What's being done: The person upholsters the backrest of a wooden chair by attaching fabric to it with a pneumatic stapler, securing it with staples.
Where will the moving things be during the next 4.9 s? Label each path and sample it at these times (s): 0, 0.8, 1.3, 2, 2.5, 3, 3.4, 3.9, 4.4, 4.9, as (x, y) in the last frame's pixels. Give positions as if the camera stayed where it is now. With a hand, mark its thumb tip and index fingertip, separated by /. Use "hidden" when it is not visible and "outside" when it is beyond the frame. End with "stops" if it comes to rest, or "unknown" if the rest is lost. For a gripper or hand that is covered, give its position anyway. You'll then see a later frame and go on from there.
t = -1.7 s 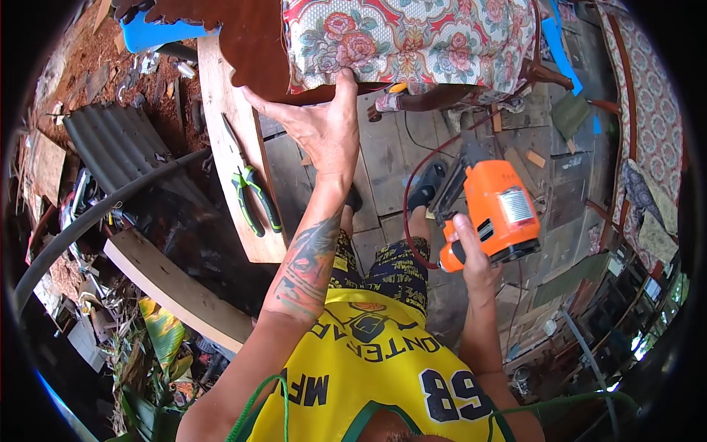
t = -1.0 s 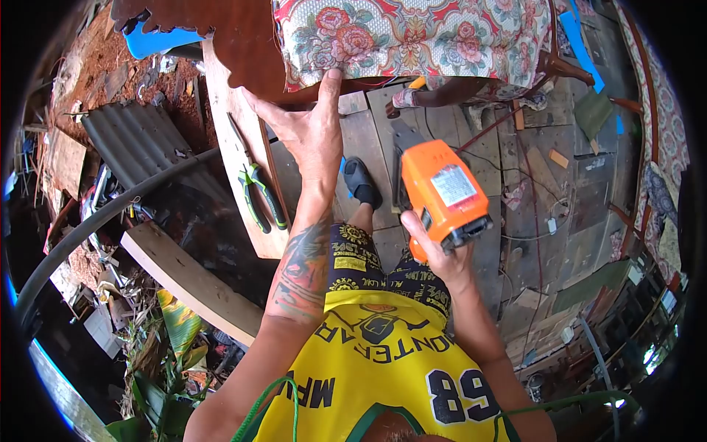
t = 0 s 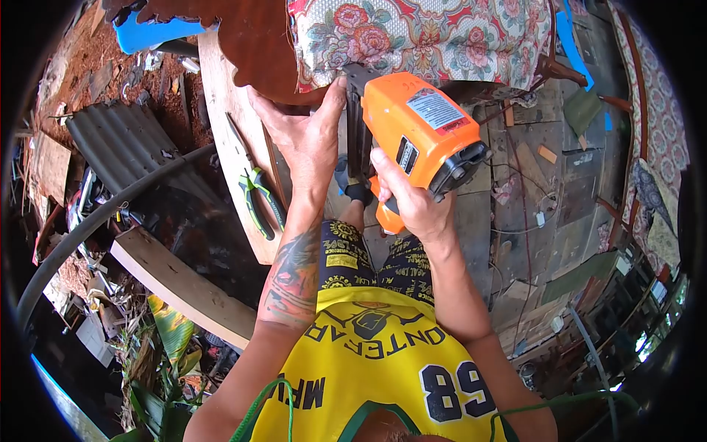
orange pneumatic stapler: (411, 135) (419, 130) (416, 131) (420, 130) (467, 197) (554, 64) hidden hidden hidden outside
green-handled long-nose pliers: (251, 181) (251, 181) (251, 181) (251, 181) (251, 181) (251, 181) (248, 173) (262, 183) (401, 167) (347, 151)
floral upholstery fabric: (420, 42) (417, 35) (417, 34) (418, 35) (423, 41) (421, 29) (428, 24) stops
red air hose: hidden hidden hidden hidden (398, 213) (494, 203) (475, 111) (540, 102) stops
left hand: (344, 84)/(259, 79) (344, 84)/(266, 67) (344, 85)/(266, 75) (346, 85)/(263, 73) (352, 86)/(260, 75) (356, 81)/(251, 83) (280, 171)/(223, 167) (292, 189)/(261, 178) (352, 188)/(370, 150) (360, 59)/outside
right hand: (376, 194)/(361, 157) (366, 187)/(366, 143) (369, 158)/(375, 154) (369, 151)/(371, 137) (423, 208)/(428, 212) (537, 64)/(540, 56) outside outside (397, 169)/(375, 152) (365, 171)/(330, 176)

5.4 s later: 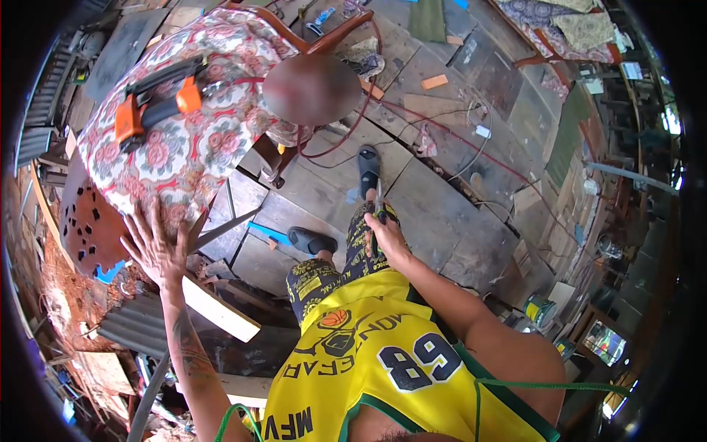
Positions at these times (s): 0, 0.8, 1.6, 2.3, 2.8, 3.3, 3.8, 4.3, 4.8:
green-handled long-nose pliers: (378, 212) (394, 121) hidden hidden hidden hidden hidden hidden hidden
long yellow-handled screwdriver: hidden hidden hidden hidden hidden hidden (362, 98) (270, 172) (249, 222)
floral upholstery fabric: (182, 127) (182, 127) (182, 127) (182, 127) (182, 127) (182, 127) (182, 127) (182, 127) (153, 144)
left hand: (180, 222)/(152, 199) (183, 213)/(157, 198) (161, 274)/(144, 280) (175, 226)/(151, 237) (173, 254)/(161, 261) (181, 240)/(165, 252) (245, 189)/(216, 214) (285, 192)/(277, 186) (206, 238)/(195, 243)
right hand: (365, 214)/(365, 227) (395, 132)/(404, 135) (284, 60)/(284, 53) (238, 105)/(235, 101) (278, 97)/(277, 94) (329, 70)/(329, 67) (379, 74)/(378, 74) (291, 197)/(274, 187) (234, 238)/(223, 229)

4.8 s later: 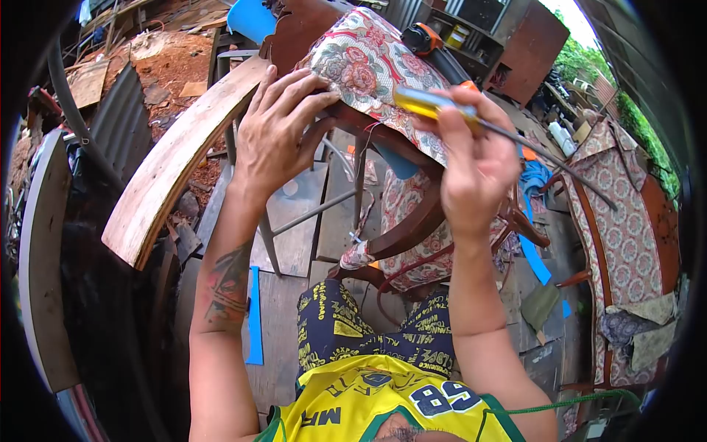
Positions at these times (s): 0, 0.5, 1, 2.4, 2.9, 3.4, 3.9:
long yellow-handled screwdriver: (492, 127) (479, 82) (420, 64) (470, 143) (461, 133) (464, 120) (432, 110)
floral upholstery fabric: (381, 83) (388, 80) (377, 61) (406, 86) (405, 81) (410, 88) (404, 80)
left hand: (332, 120)/(336, 92) (313, 118)/(330, 93) (312, 114)/(330, 98) (370, 84)/(375, 79) (367, 73)/(367, 66) (384, 100)/(378, 76) (389, 94)/(380, 76)
right hand: (440, 110)/(448, 93) (386, 65)/(403, 53) (352, 70)/(362, 65) (466, 160)/(468, 151) (459, 151)/(466, 146) (461, 137)/(463, 137) (440, 129)/(447, 120)

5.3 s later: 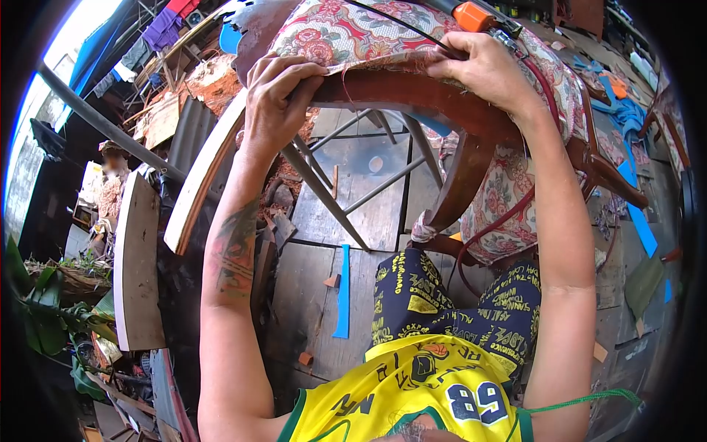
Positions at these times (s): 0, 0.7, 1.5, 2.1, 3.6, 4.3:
orange pneumatic stapler: (466, 13) (466, 13) (466, 13) (466, 13) outside hidden
long yellow-handled screwdriver: (420, 33) (480, 242) (572, 262) (591, 291) (232, 91) outside
floral upholstery fabric: (387, 39) (423, 66) (427, 71) (433, 79) stops
red air hose: (508, 215) (508, 215) (508, 215) (508, 215) (628, 279) (651, 271)
left hand: (314, 79)/(318, 67) (351, 98)/(354, 67) (366, 49)/(332, 19) (466, 37)/(438, 9) (230, 142)/(248, 146) outside
right hand: (435, 71)/(440, 60) (467, 258)/(466, 257) (554, 279)/(546, 282) (591, 312)/(585, 306) outside unknown

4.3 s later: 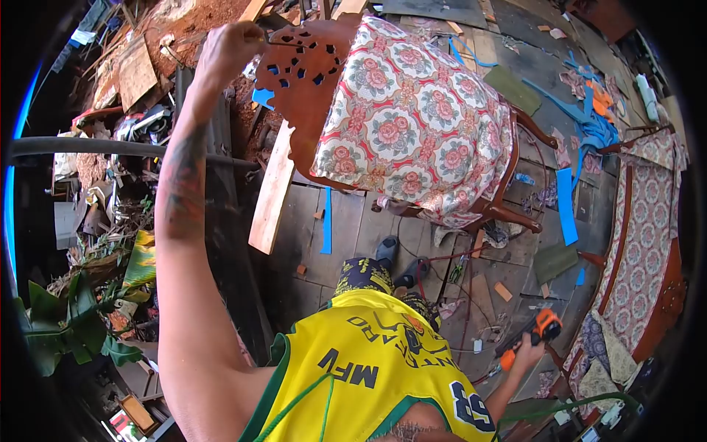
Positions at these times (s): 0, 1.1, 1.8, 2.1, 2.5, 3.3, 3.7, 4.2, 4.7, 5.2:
orange pneumatic stapler: (530, 335) (541, 371) (614, 357) (649, 322) hidden hidden (649, 77) hidden outside outside
long yellow-handled screwdriver: (271, 43) hidden (314, 27) stops
floral upholstery fabric: (409, 122) (409, 122) (409, 122) (409, 122) (409, 122) (409, 122) (409, 122) (409, 122) (409, 122) (406, 107)
red air hose: (470, 293) (443, 341) (538, 345) (569, 319) (619, 293) (624, 183) (614, 135) (588, 65) outside outside
left hand: (264, 45)/(258, 34) (313, 22)/(312, 5) (430, 110)/(424, 84) (488, 221)/(489, 196) (510, 233)/(498, 216) (541, 218)/(525, 222) (544, 169)/(531, 174) (560, 136)/(549, 147) (541, 162)/(535, 173) (497, 133)/(494, 144)
right hand: (527, 333)/(535, 328) (537, 365)/(540, 365) (613, 353)/(614, 353) (650, 318)/(651, 319) unknown

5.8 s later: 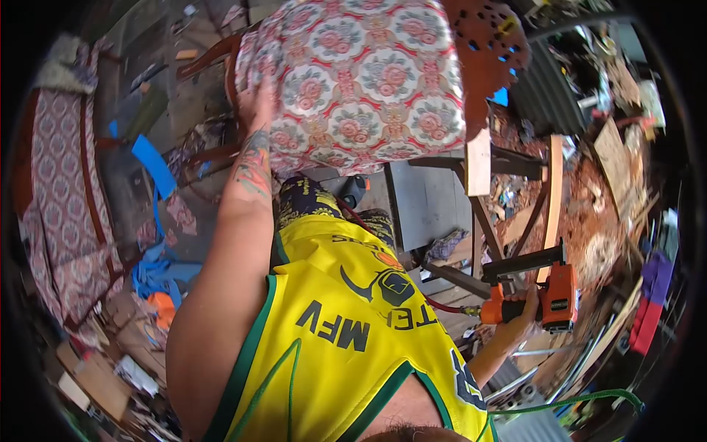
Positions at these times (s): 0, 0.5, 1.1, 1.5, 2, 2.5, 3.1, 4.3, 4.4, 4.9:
orange pneumatic stapler: (536, 293) (540, 219) (484, 156) (451, 161) (445, 140) (447, 130) (400, 39) (314, 17) (316, 14) (299, 19)
floral upholstery fabric: (359, 83) (358, 82) (358, 78) (355, 75) (353, 74) (349, 77) (337, 69) (296, 67) (299, 66) (294, 70)
red air hose: (436, 305) (431, 266) (366, 235) (347, 249) (347, 238) (350, 226) (333, 160) (330, 97) (331, 97) (309, 96)
left hand: (267, 78)/(254, 90) (276, 73)/(270, 87) (277, 65)/(275, 86) (281, 65)/(278, 89) (284, 72)/(269, 87) (285, 77)/(285, 54) (285, 76)/(282, 59) (268, 66)/(243, 67) (280, 54)/(261, 38) (302, 72)/(280, 62)
right hand: (532, 286)/(529, 290) (525, 218)/(522, 223) (464, 174)/(464, 182) (427, 182)/(433, 189) (418, 168)/(426, 152) (426, 151)/(433, 150) (393, 72)/(399, 58) (321, 30)/(319, 21) (325, 27)/(319, 18) (304, 33)/(298, 17)

